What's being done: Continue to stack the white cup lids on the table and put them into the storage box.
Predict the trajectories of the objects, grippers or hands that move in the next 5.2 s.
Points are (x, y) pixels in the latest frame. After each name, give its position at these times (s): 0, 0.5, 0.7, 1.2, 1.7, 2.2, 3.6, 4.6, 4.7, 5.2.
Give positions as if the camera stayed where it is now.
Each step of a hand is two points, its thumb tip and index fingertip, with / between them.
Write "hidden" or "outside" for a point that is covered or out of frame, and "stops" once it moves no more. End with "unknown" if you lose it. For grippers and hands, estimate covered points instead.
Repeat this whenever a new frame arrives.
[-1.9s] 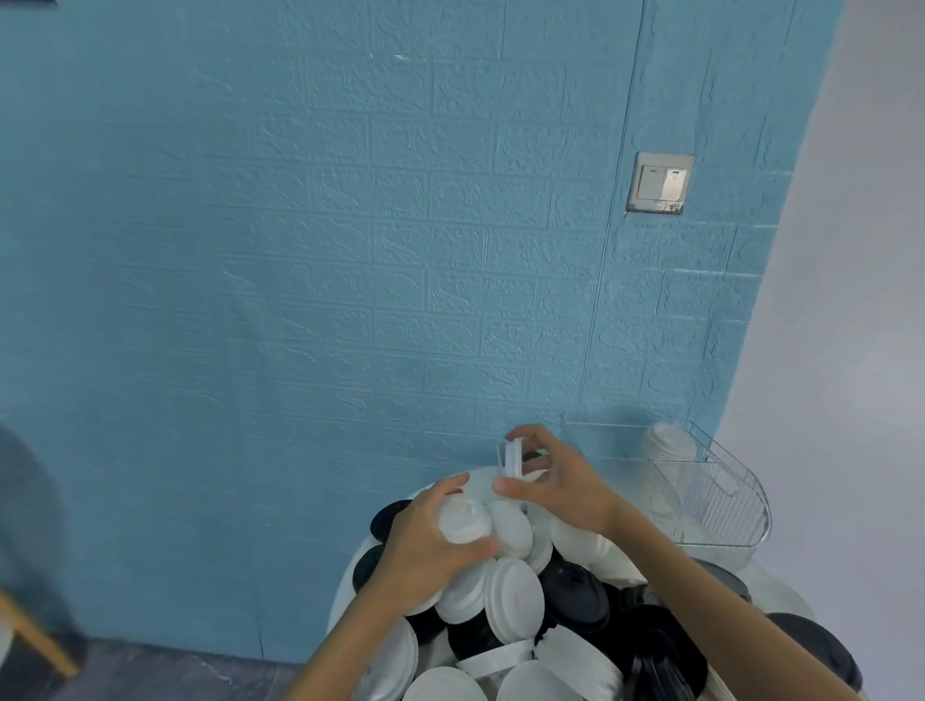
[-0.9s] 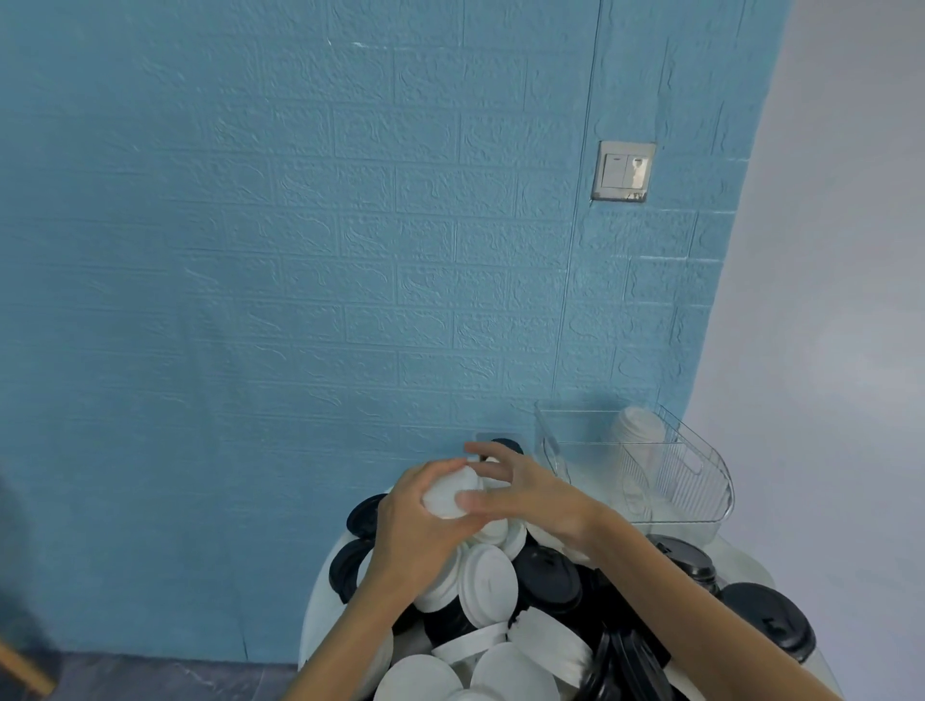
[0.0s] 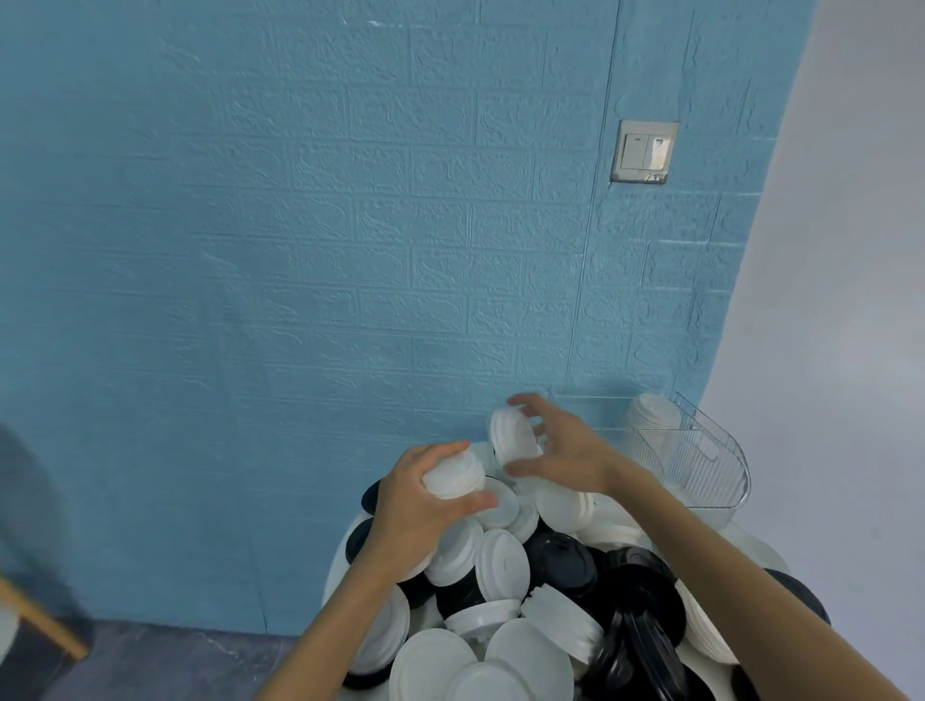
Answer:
stack of white cup lids: (454, 474) (501, 491) (502, 496) (492, 514) (501, 520) (511, 534) (528, 542) (499, 535) stops
white cup lid: (513, 435) (507, 478) (505, 484) hidden hidden hidden hidden hidden hidden hidden
white cup lid: (564, 620) (564, 620) (564, 620) (564, 620) (558, 612) (561, 594) (556, 538) hidden hidden hidden
white cup lid: hidden hidden hidden hidden hidden (571, 648) (571, 648) (571, 648) (557, 633) (586, 528)
left hand: (499, 501)/(472, 443) (558, 529)/(493, 423) (567, 536)/(495, 437) (546, 532)/(493, 479) (556, 545)/(506, 484) (568, 558)/(513, 496) (586, 576)/(528, 498) (554, 548)/(499, 508) stops
right hand: (503, 472)/(503, 406) (497, 517)/(495, 449) (491, 528)/(492, 468) (541, 610)/(543, 563) (569, 651)/(563, 592) (569, 606)/(576, 592) (545, 580)/(545, 543) (551, 617)/(557, 582) (546, 652)/(548, 590) (554, 561)/(558, 503)

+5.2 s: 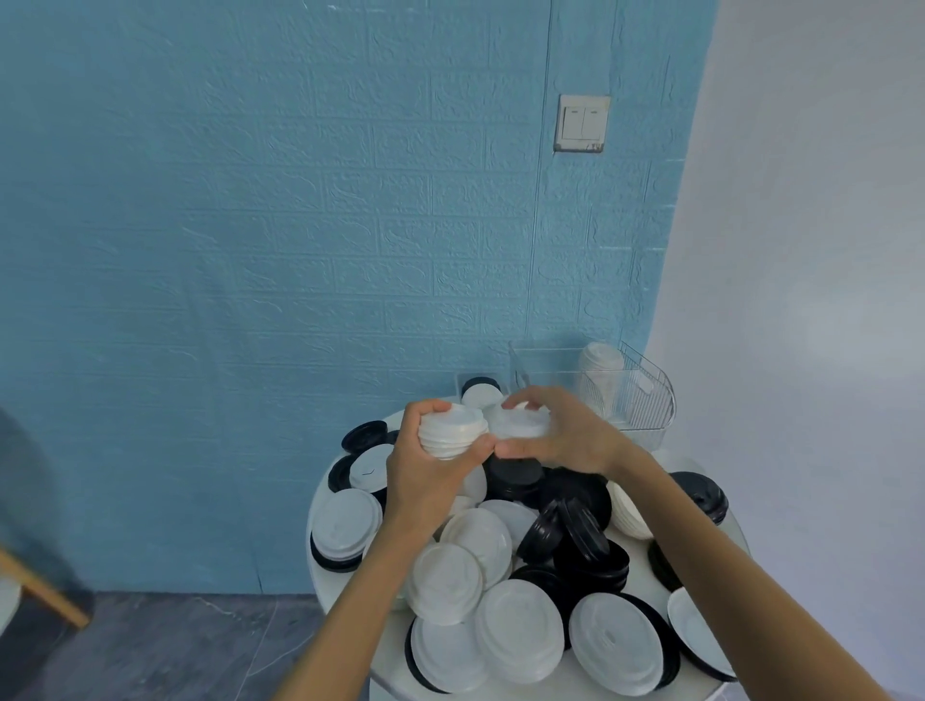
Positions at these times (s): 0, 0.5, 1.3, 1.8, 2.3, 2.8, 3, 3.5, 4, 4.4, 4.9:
stack of white cup lids: (451, 431) (473, 430) (437, 434) (436, 452) (444, 455) (452, 453) (452, 452) (452, 453) (451, 446) (459, 448) (481, 445)
white cup lid: (517, 421) (476, 416) hidden hidden hidden hidden hidden hidden hidden hidden hidden
white cup lid: (478, 543) (478, 543) (481, 542) (491, 496) (496, 492) (467, 422) (458, 432) hidden hidden hidden hidden
white cup lid: hidden hidden hidden hidden (506, 549) (506, 549) (506, 549) (506, 549) (497, 532) (526, 431) (486, 440)
left hand: (493, 440)/(450, 409) (513, 448)/(455, 377) (483, 445)/(434, 412) (481, 462)/(433, 427) (487, 465)/(442, 430) (505, 460)/(449, 418) (503, 464)/(429, 407) (496, 463)/(450, 429) (494, 459)/(448, 421) (504, 462)/(458, 421) (530, 469)/(462, 387)
right hand: (495, 452)/(502, 414) (455, 441)/(450, 398) (472, 523)/(519, 521) (504, 486)/(526, 490) (504, 479)/(528, 486) (477, 435)/(464, 422) (475, 446)/(463, 424) (486, 469)/(497, 469) (502, 544)/(491, 502) (518, 406)/(523, 373) (485, 410)/(483, 426)

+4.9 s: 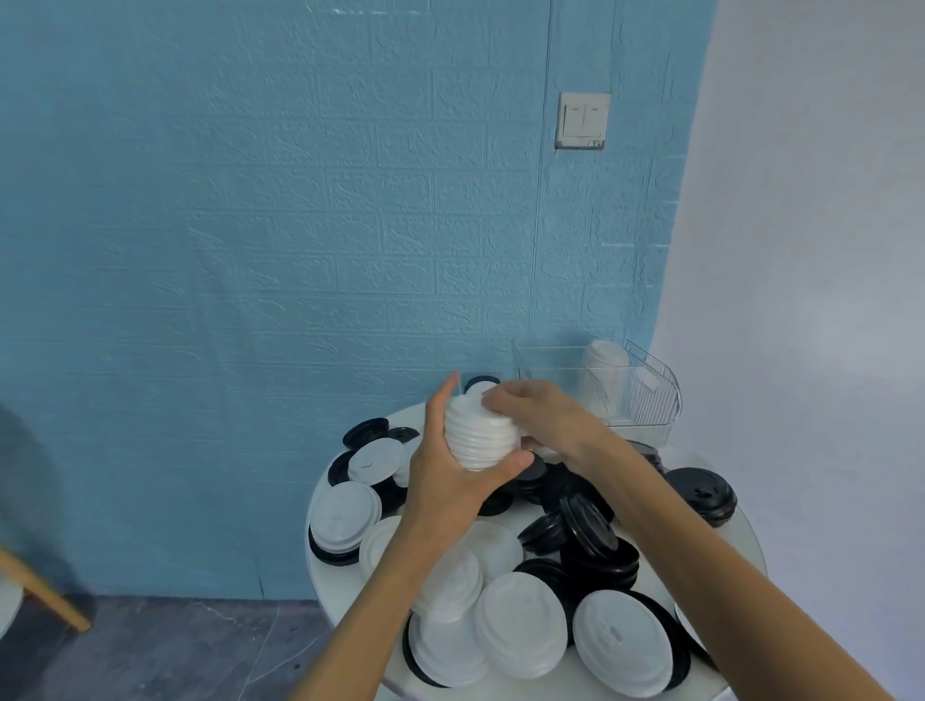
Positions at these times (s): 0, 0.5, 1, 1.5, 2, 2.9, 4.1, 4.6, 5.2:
stack of white cup lids: (481, 434) (485, 431) (496, 424) (504, 427) (508, 424) (504, 412) (479, 431) (496, 430) (521, 444)
white cup lid: (644, 508) (644, 508) (649, 496) (638, 492) (621, 367) (505, 370) hidden hidden hidden
white cup lid: (716, 626) (716, 626) (716, 626) (716, 626) (716, 626) (716, 626) (716, 626) (724, 624) (658, 529)
left hand: (531, 457)/(462, 374) (532, 456)/(483, 403) (544, 452)/(493, 394) (554, 457)/(497, 393) (555, 452)/(501, 393) (550, 430)/(478, 352) (513, 440)/(476, 398) (538, 439)/(488, 385) (562, 461)/(513, 402)
right hand: (485, 399)/(484, 416) (612, 480)/(610, 441) (620, 533)/(611, 464) (604, 507)/(605, 456) (587, 385)/(578, 337) (490, 365)/(477, 377) (626, 444)/(604, 442) (696, 653)/(674, 577) (629, 547)/(624, 487)

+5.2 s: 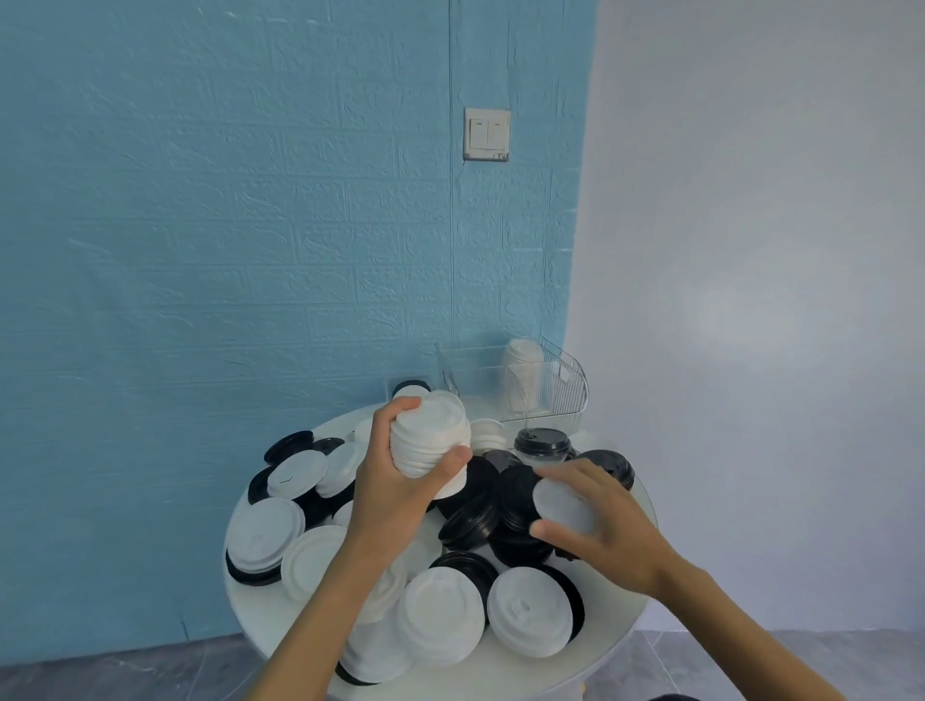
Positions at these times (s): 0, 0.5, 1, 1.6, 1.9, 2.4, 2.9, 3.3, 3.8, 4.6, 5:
stack of white cup lids: (431, 441) (430, 446) (397, 436) (380, 433) (395, 448) (400, 521) (413, 535) (415, 526) (399, 449) (366, 439) (371, 494)
white cup lid: (564, 506) (521, 463) (388, 364) (358, 404) hidden hidden hidden hidden hidden hidden hidden
white cup lid: (529, 611) (529, 611) (529, 611) (529, 611) (529, 611) (529, 611) (527, 595) (525, 518) (404, 406) hidden hidden
left hand: (467, 453)/(423, 402) (468, 456)/(426, 406) (435, 439)/(385, 381) (412, 424)/(367, 382) (417, 433)/(383, 399) (405, 508)/(382, 464) (418, 522)/(394, 476) (421, 519)/(398, 470) (418, 434)/(387, 384) (376, 425)/(345, 380) (377, 484)/(349, 434)
right hand: (534, 525)/(531, 471) (504, 462)/(496, 433) (405, 322)/(418, 330) (372, 407)/(363, 389) (386, 420)/(395, 378) (484, 591)/(479, 501) (489, 660)/(485, 549) (492, 554)/(491, 469) (381, 393)/(370, 374) (414, 382)/(399, 354) (426, 690)/(413, 555)

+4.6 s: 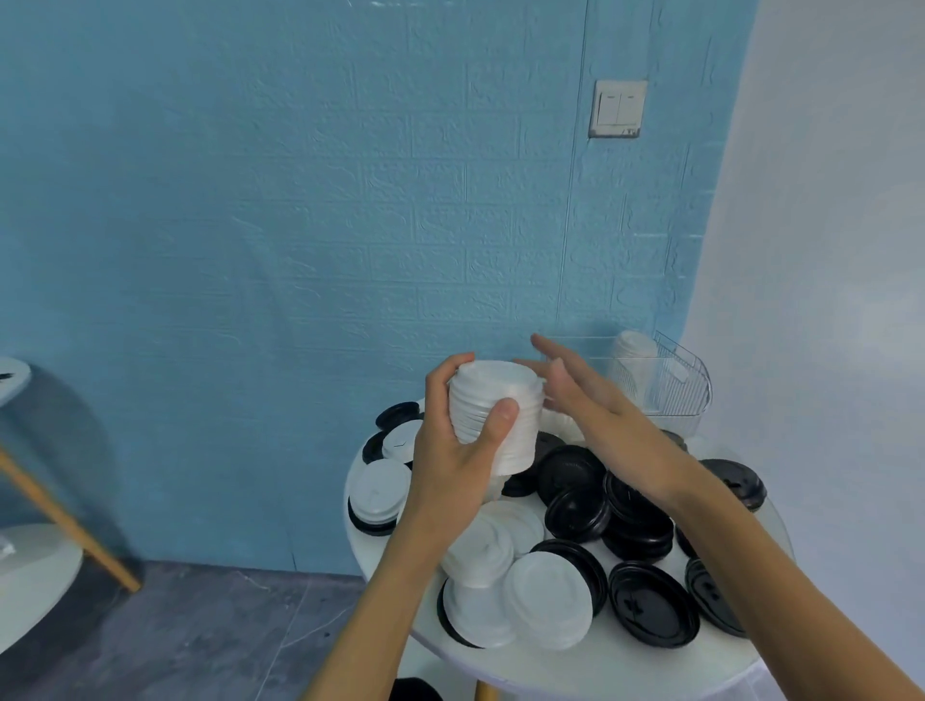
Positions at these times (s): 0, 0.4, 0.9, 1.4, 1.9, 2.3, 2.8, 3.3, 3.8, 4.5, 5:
stack of white cup lids: (496, 415) (496, 468) (495, 497) (503, 490) (506, 487) (491, 487) (487, 485) (504, 474) (488, 478) (424, 470) (471, 470)
white cup lid: (548, 598) (548, 598) (587, 492) (505, 443) (508, 453) hidden hidden hidden hidden hidden hidden
white cup lid: hidden hidden (547, 600) (547, 600) (547, 600) (547, 600) (564, 541) (508, 431) (490, 447) hidden hidden
white cup lid: (481, 549) hidden hidden hidden hidden hidden hidden hidden hidden (481, 539) (477, 427)
left hand: (510, 402)/(476, 356) (506, 459)/(476, 408) (504, 487)/(472, 433) (530, 486)/(481, 424) (553, 496)/(491, 416) (519, 484)/(472, 422) (515, 483)/(469, 422) (539, 481)/(476, 407) (535, 485)/(478, 419) (458, 459)/(404, 411) (508, 471)/(448, 400)
right hand: (552, 363)/(527, 335) (537, 667)/(521, 535) (567, 520)/(569, 455) (492, 480)/(477, 416) (506, 460)/(491, 422) (541, 660)/(535, 514) (551, 597)/(543, 487) (489, 464)/(485, 397) (510, 428)/(488, 402) (451, 573)/(460, 496) (449, 455)/(451, 402)

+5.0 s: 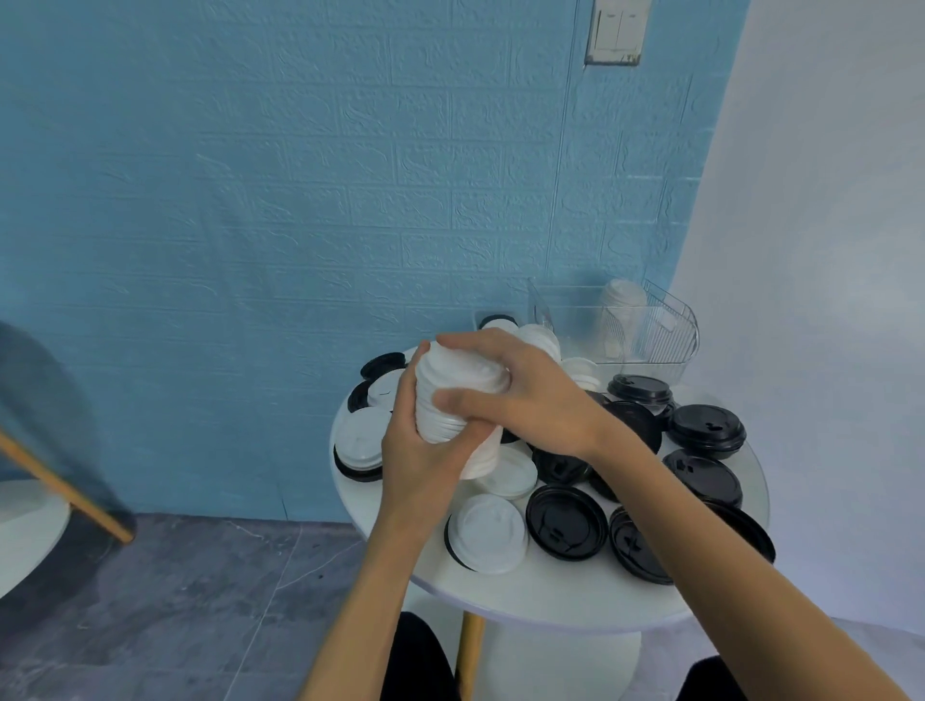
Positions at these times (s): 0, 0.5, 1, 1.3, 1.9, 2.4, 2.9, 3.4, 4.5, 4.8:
stack of white cup lids: (458, 412) (445, 416) (434, 415) (437, 415) (467, 417) (474, 417) (484, 417) (485, 415) (592, 312) (640, 274)
white cup lid: (464, 369) (444, 378) hidden hidden hidden hidden hidden hidden hidden hidden
white cup lid: (487, 533) (487, 533) (480, 530) (499, 489) (473, 357) (468, 366) hidden hidden hidden hidden
left hand: (496, 411)/(434, 342) (488, 398)/(430, 357) (470, 403)/(415, 355) (473, 404)/(417, 355) (507, 410)/(452, 352) (516, 405)/(438, 337) (517, 412)/(469, 354) (513, 409)/(467, 352) (604, 284)/(582, 265) (650, 241)/(631, 228)
right hand: (435, 396)/(436, 344) (482, 379)/(473, 347) (461, 578)/(461, 494) (476, 518)/(480, 459) (450, 362)/(448, 329) (456, 383)/(435, 348) (463, 391)/(469, 357) (462, 382)/(467, 353) (627, 265)/(601, 281) (666, 236)/(649, 250)

